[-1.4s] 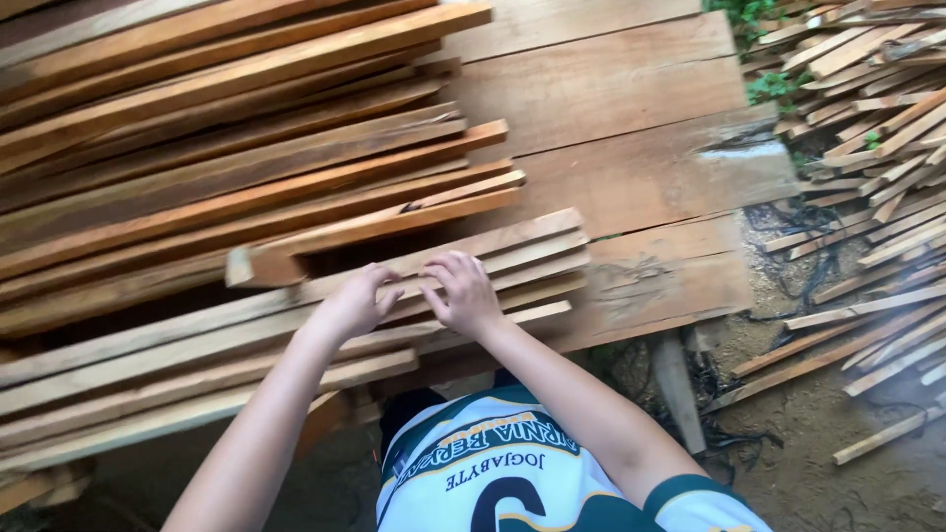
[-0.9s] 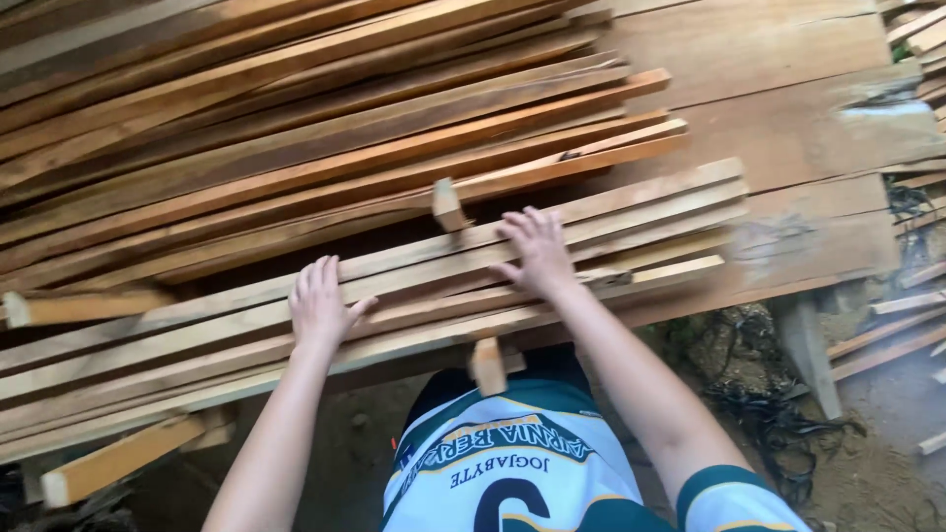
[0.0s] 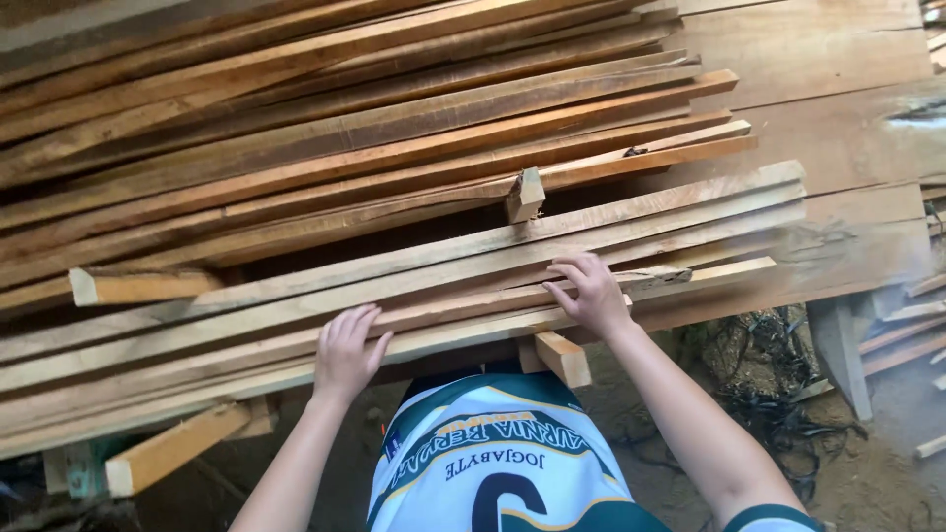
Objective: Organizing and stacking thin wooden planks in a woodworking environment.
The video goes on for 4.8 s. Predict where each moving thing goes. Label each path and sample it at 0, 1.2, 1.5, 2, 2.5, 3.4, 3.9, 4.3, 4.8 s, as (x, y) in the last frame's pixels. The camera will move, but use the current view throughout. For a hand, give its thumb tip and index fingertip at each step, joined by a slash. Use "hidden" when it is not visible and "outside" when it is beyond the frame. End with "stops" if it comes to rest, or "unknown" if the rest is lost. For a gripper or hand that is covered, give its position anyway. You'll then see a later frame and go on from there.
wooden plank with a rough, knotted end: (333, 335) (339, 335) (344, 336) (354, 353) (365, 338) (343, 274) stops
short pale wooden plank: (303, 372) (303, 372) (303, 372) (303, 372) (303, 372) (303, 372) (323, 364) (322, 361) (323, 354)
long light wooden plank: (333, 355) (333, 355) (333, 355) (333, 355) (333, 355) (333, 355) (348, 346) stops
left hand: (392, 335)/(381, 308) (357, 350)/(353, 329) (357, 357)/(355, 332) (345, 376)/(335, 335) (340, 363)/(341, 329) (357, 335)/(345, 312) (302, 372)/(307, 344) stops
right hand: (545, 284)/(547, 269) (415, 337)/(416, 317) (410, 362)/(410, 320) (417, 356)/(419, 332) (417, 346)/(418, 320) (415, 282)/(416, 257) (425, 337)/(412, 325) (443, 343)/(424, 322) (439, 341)/(426, 320)

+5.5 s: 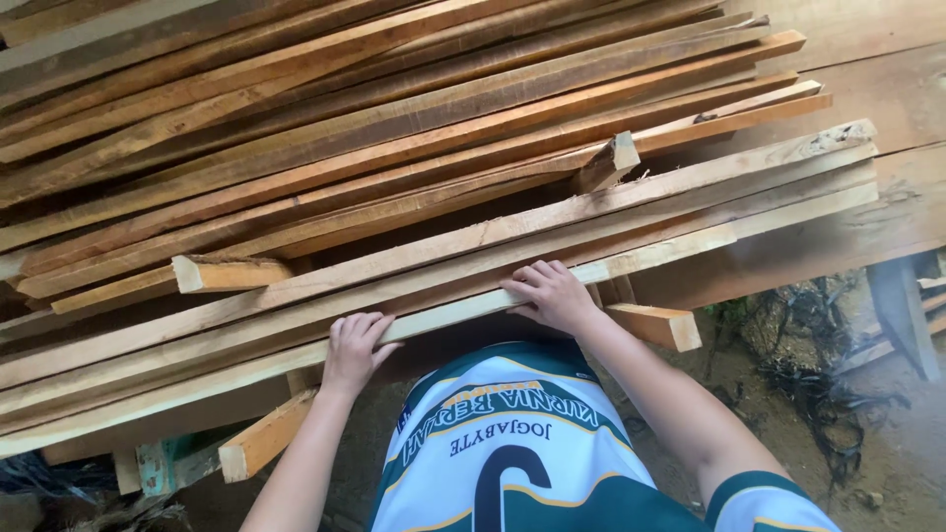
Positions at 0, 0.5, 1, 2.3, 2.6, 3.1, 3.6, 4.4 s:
wooden plank with a rough, knotted end: (421, 250) (421, 250) (421, 250) (440, 294) (441, 288) stops
left hand: (396, 345)/(395, 318) (427, 324)/(424, 297) (426, 327)/(421, 305) (422, 315)/(411, 292) (422, 308)/(409, 288) (427, 315)/(389, 269) (427, 316)/(392, 271) (424, 330)/(418, 298)
right hand: (507, 308)/(507, 284) (485, 306)/(483, 279) (512, 313)/(509, 275) (497, 288)/(495, 262) (496, 284)/(492, 261) (498, 283)/(494, 257) (495, 283)/(494, 258) (506, 298)/(502, 288)

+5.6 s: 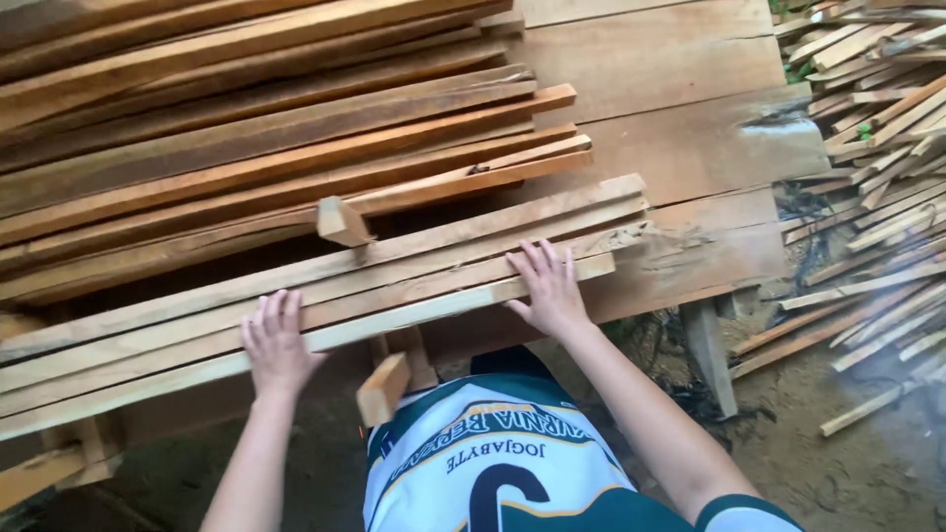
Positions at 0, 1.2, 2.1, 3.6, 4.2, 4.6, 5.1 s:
wooden plank with a rough, knotted end: (214, 344) (230, 347) (246, 353) (239, 351) (208, 359) stops
left hand: (329, 348)/(296, 290) (490, 305)/(488, 246) (503, 306)/(493, 250) (509, 308)/(491, 250) (506, 309)/(493, 250) stops
right hand: (511, 305)/(509, 256) (629, 234)/(635, 236) (695, 208)/(657, 217) (661, 183)/(629, 193) (659, 170)/(622, 180) (622, 173)/(599, 177) (635, 241)/(628, 250)

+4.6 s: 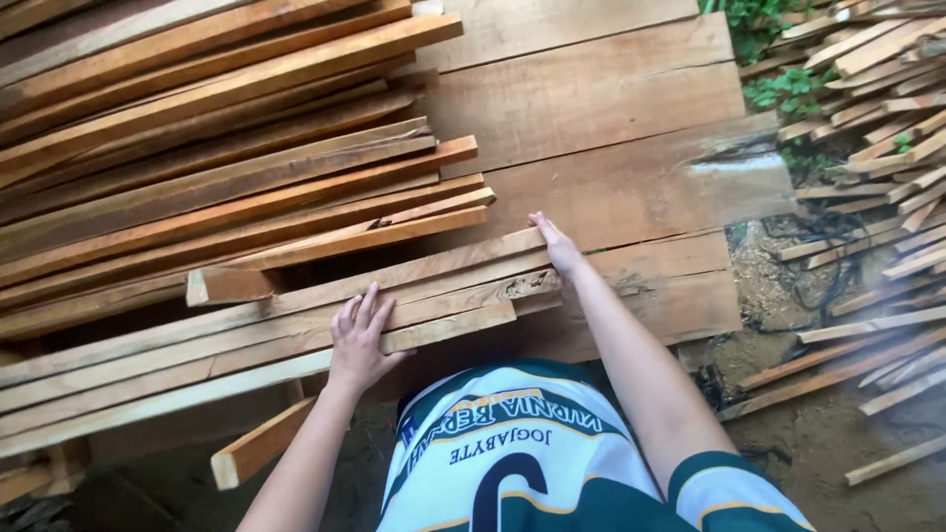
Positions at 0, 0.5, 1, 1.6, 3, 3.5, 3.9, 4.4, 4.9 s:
short pale wooden plank: (96, 423) (96, 423) (103, 422) (132, 405) stops
left hand: (407, 353)/(392, 300) (406, 353)/(395, 302) (432, 352)/(417, 297) (463, 342)/(451, 287) (459, 344)/(450, 279) (333, 363)/(329, 310) (251, 381)/(202, 324) (203, 416)/(173, 341) (153, 416)/(129, 359)
right hand: (540, 217)/(527, 217) (528, 295)/(527, 303) (509, 313)/(516, 310) (592, 245)/(571, 259) (533, 232)/(546, 211) (331, 341)/(338, 298) (321, 338)/(347, 286) (304, 329)/(341, 282) (148, 430)/(126, 357)

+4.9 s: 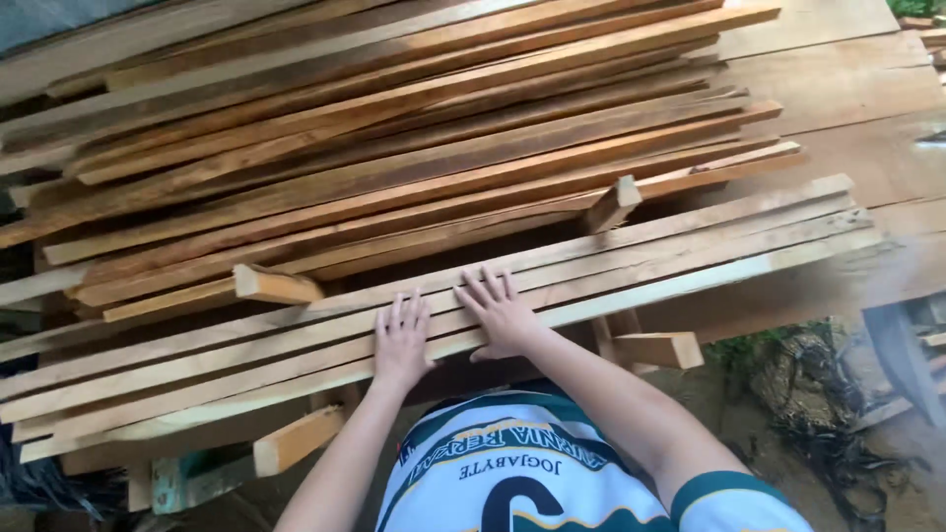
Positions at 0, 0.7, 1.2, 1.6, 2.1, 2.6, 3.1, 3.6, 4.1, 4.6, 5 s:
left hand: (430, 365)/(425, 302) (424, 359)/(420, 300) (421, 357)/(422, 301) (417, 352)/(421, 300) (439, 349)/(421, 291) (437, 352)/(431, 295) (457, 337)/(427, 274) (421, 272)/(422, 283) (425, 269)/(416, 257) (444, 313)/(422, 277) (443, 315)/(422, 281)
right hand: (476, 362)/(456, 289) (451, 344)/(458, 274) (469, 349)/(456, 280) (465, 348)/(455, 277) (454, 348)/(454, 273) (455, 345)/(454, 273) (437, 257)/(463, 273) (435, 267)/(464, 274) (439, 262)/(445, 260) (445, 309)/(461, 256) (449, 314)/(461, 259)

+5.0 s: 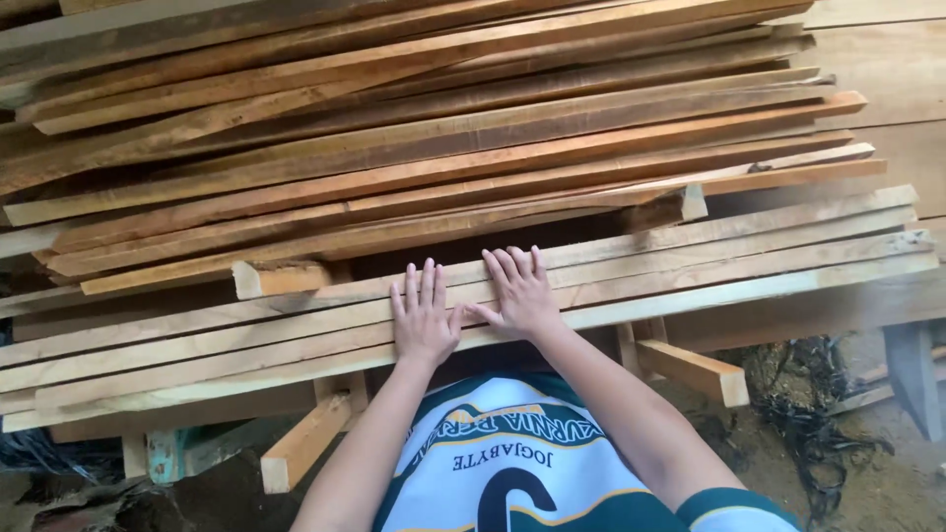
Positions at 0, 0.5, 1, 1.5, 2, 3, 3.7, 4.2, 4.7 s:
left hand: (461, 308)/(439, 269) (425, 358)/(428, 293) (429, 354)/(431, 291) (437, 351)/(422, 302) (229, 462)/(232, 450) (153, 383)/(216, 357) (140, 375)/(202, 364) (132, 374)/(198, 363) (144, 378)/(214, 363)
right hand: (470, 311)/(486, 250) (504, 352)/(502, 277) (494, 357)/(490, 280) (489, 351)/(485, 273) (255, 386)/(237, 364) (158, 329)/(232, 311) (186, 324)/(260, 311) (190, 319)/(275, 308) (231, 333)/(228, 304)

